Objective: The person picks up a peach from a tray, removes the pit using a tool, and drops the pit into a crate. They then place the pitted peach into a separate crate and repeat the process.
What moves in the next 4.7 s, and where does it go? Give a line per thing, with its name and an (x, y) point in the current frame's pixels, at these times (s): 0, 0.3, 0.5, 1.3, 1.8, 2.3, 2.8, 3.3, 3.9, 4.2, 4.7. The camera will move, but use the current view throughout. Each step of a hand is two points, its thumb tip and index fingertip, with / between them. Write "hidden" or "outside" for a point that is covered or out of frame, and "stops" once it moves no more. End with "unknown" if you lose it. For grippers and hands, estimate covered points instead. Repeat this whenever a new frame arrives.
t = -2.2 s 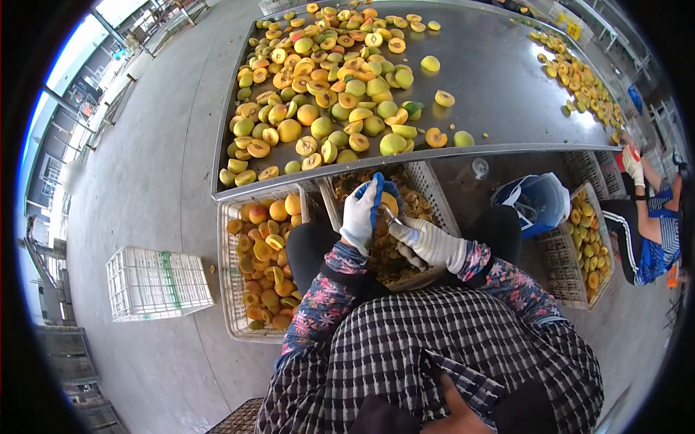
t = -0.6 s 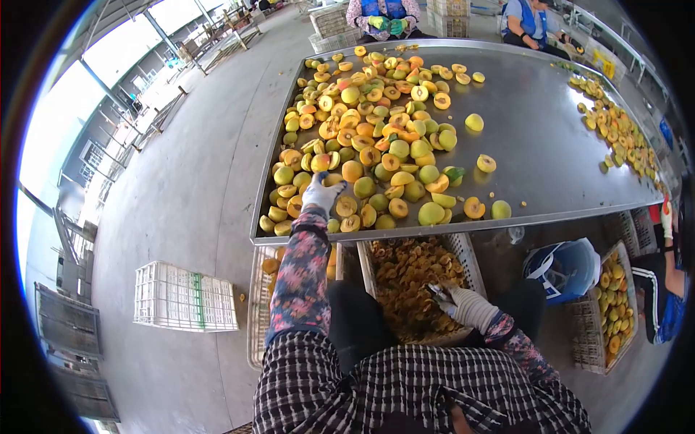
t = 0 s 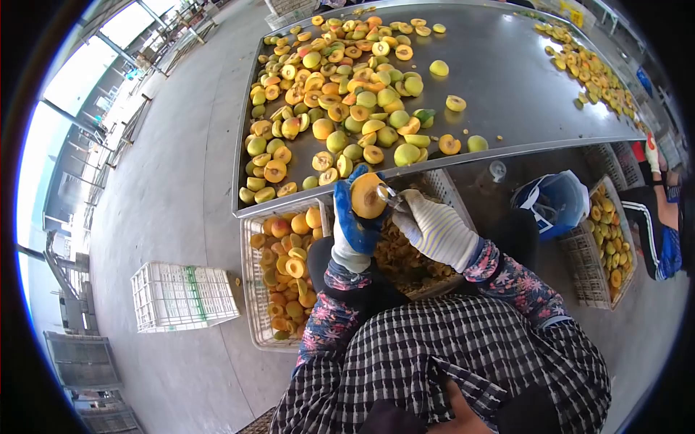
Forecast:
metal pitting tool: (391, 199) (394, 211) (399, 214) (409, 222) (409, 226) (415, 215) (436, 223) (435, 240) (433, 237) (404, 203) (402, 210)
yellow peach half: (368, 196) (381, 205) (385, 206) (406, 210) (413, 210) (405, 204) (389, 209) hidden hidden hidden hidden
orange-yellow peach half: (275, 170) (275, 170) (275, 170) (275, 170) (275, 170) (275, 170) (275, 170) (275, 170) (288, 152) (350, 179) (386, 196)
left hand: (344, 188)/(364, 172) (390, 204)/(372, 178) (392, 207)/(376, 187) (403, 206)/(399, 188) (404, 201)/(411, 195) (395, 199)/(397, 181) (400, 213)/(392, 187) (272, 195)/(262, 187) (284, 145)/(283, 142) (321, 165)/(341, 152) (379, 189)/(383, 170)
right hand: (400, 220)/(406, 202) (402, 230)/(409, 214) (407, 226)/(413, 210) (413, 238)/(419, 223) (410, 243)/(410, 232) (418, 221)/(415, 243) (449, 220)/(439, 244) (448, 250)/(436, 235) (441, 249)/(436, 228) (409, 226)/(410, 201) (405, 226)/(412, 206)

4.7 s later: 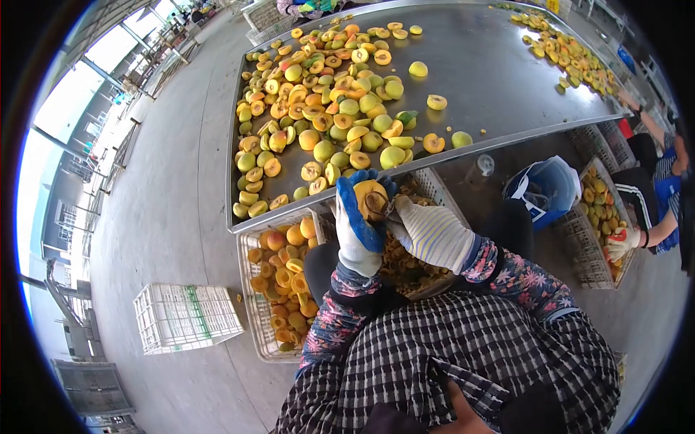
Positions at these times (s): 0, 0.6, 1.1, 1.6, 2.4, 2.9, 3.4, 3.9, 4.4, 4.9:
metal pitting tool: (388, 212) (385, 215) (389, 220) (391, 228) (406, 239) (430, 233) (430, 237) (387, 198) (391, 208) (393, 219)
orange-yellow peach half: (370, 200) (370, 201) (376, 212) (383, 216) (384, 206) hidden hidden hidden hidden hidden
greenish-yellow peach half: (311, 170) (311, 170) (311, 170) (311, 170) (311, 170) (311, 170) (315, 168) (358, 194) (376, 202) (377, 213)
left hand: (362, 193)/(365, 175) (357, 197)/(358, 179) (383, 203)/(365, 178) (368, 193)/(397, 203) (376, 185)/(385, 189) (277, 221)/(269, 222) (322, 168)/(304, 161) (326, 179)/(348, 164) (349, 185)/(364, 174) (385, 208)/(363, 182)
right hand: (392, 228)/(397, 207) (390, 233)/(397, 216) (395, 235)/(392, 236) (395, 234)/(399, 255) (415, 251)/(415, 252) (435, 243)/(442, 234) (439, 251)/(445, 238) (397, 223)/(400, 200) (401, 223)/(404, 205) (406, 226)/(407, 218)

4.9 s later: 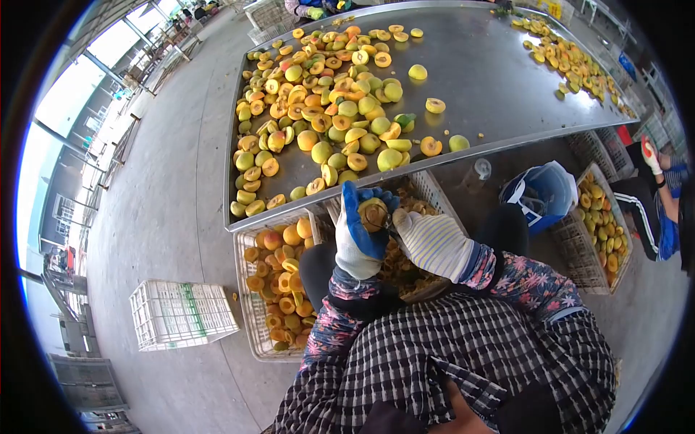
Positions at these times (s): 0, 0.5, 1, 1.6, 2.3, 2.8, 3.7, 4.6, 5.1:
metal pitting tool: (388, 220) (386, 224) (384, 229) (390, 233) (388, 232) (419, 211) (427, 131) (429, 128) (420, 124)
large orange peach half: hidden hidden hidden hidden hidden hidden hidden (279, 101) (294, 100)
left hand: (380, 209)/(359, 183) (378, 207)/(371, 191) (346, 191)/(374, 196) (360, 191)/(386, 203) (352, 189)/(384, 197) (350, 201)/(367, 202) (295, 109)/(283, 106) (320, 131)/(322, 131) (336, 84)/(333, 83)
right hand: (401, 227)/(402, 219) (398, 235)/(399, 223) (393, 243)/(397, 229) (390, 256)/(385, 247) (389, 246)/(389, 254) (428, 221)/(426, 232) (426, 143)/(427, 135) (423, 137)/(426, 130) (418, 135)/(421, 126)

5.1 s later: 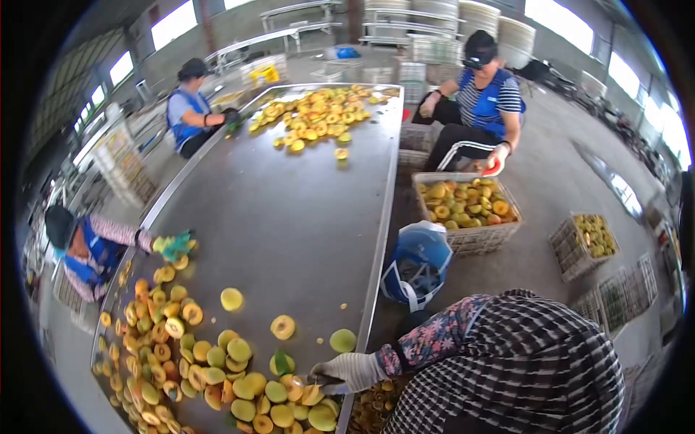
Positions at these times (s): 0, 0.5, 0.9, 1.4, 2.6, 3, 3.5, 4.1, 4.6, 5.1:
metal pitting tool: (312, 380) (318, 371) (317, 382) hidden outside (335, 426) (348, 430) (364, 424) outside outside
large orange peach half: outside (205, 433) outside hidden outside outside outside outside outside outside
left hand: (197, 389)/(192, 388) outside/(198, 431) outside outside outside (336, 428)/outside outside outside outside outside
right hand: (325, 392)/(313, 377) (331, 386)/(329, 374) (331, 394)/(317, 385) outside outside (351, 431)/(341, 419) (366, 432)/(357, 418) (370, 423)/(366, 411) outside/(348, 427) outside/(352, 424)

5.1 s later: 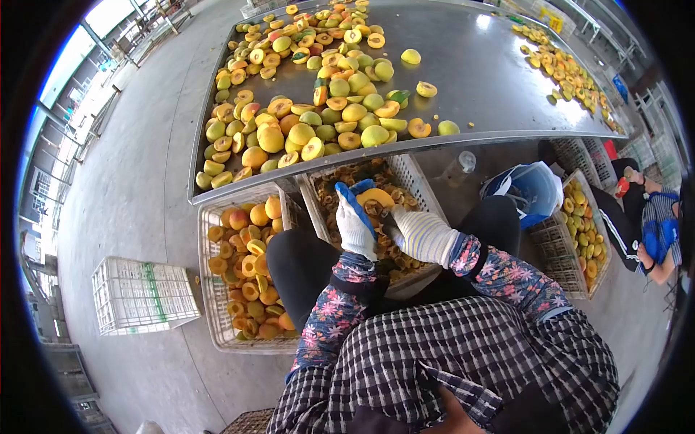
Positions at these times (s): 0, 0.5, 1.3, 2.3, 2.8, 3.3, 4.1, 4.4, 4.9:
metal pitting tool: (386, 219) (383, 217) (414, 205) (402, 213) (391, 220) (392, 221) (394, 230) (407, 234) (400, 225)
large orange peach half: (375, 204) (383, 207) (360, 194) hidden hidden hidden hidden hidden hidden
yellow peach half: (270, 138) (270, 138) (270, 138) (270, 138) (270, 138) (270, 138) (281, 133) (285, 131) (407, 205)
left hand: (338, 186)/(369, 185) (358, 181)/(380, 185) (342, 185)/(359, 178) (233, 302)/(234, 302) (252, 154)/(242, 141) (275, 136)/(263, 124) (293, 150)/(282, 140) (283, 136)/(279, 128) (395, 206)/(398, 179)
right hand: (392, 232)/(399, 218) (395, 219)/(396, 243) (420, 214)/(422, 226) (406, 222)/(409, 231) (396, 231)/(396, 227) (398, 236)/(401, 228) (395, 242)/(395, 232) (398, 240)/(393, 230) (436, 198)/(419, 193)

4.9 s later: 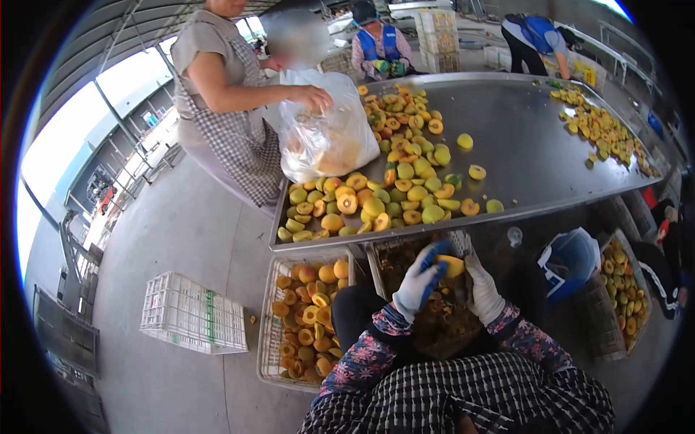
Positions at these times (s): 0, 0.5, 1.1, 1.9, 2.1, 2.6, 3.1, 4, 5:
metal pitting tool: (444, 282) (435, 269) (430, 284) (431, 288) (433, 281) (430, 287) (435, 283) (442, 289) (446, 294)
yellow peach half: (450, 266) (417, 271) (420, 280) (426, 275) (424, 270) (427, 275) (431, 273) (433, 273) hidden
left hand: (440, 265)/(444, 246) (386, 253)/(410, 245) (428, 268)/(425, 255) (410, 255)/(430, 257) (412, 257)/(425, 252) (420, 254)/(433, 260) (423, 249)/(438, 259) (430, 255)/(437, 260) (354, 204)/(338, 192)
right hand: (471, 258)/(459, 256) (440, 284)/(440, 277) (431, 299)/(435, 291) (434, 299)/(435, 291) (434, 292)/(441, 283) (430, 295)/(430, 298) (441, 282)/(442, 303) (450, 283)/(444, 307) (451, 307)/(445, 288)

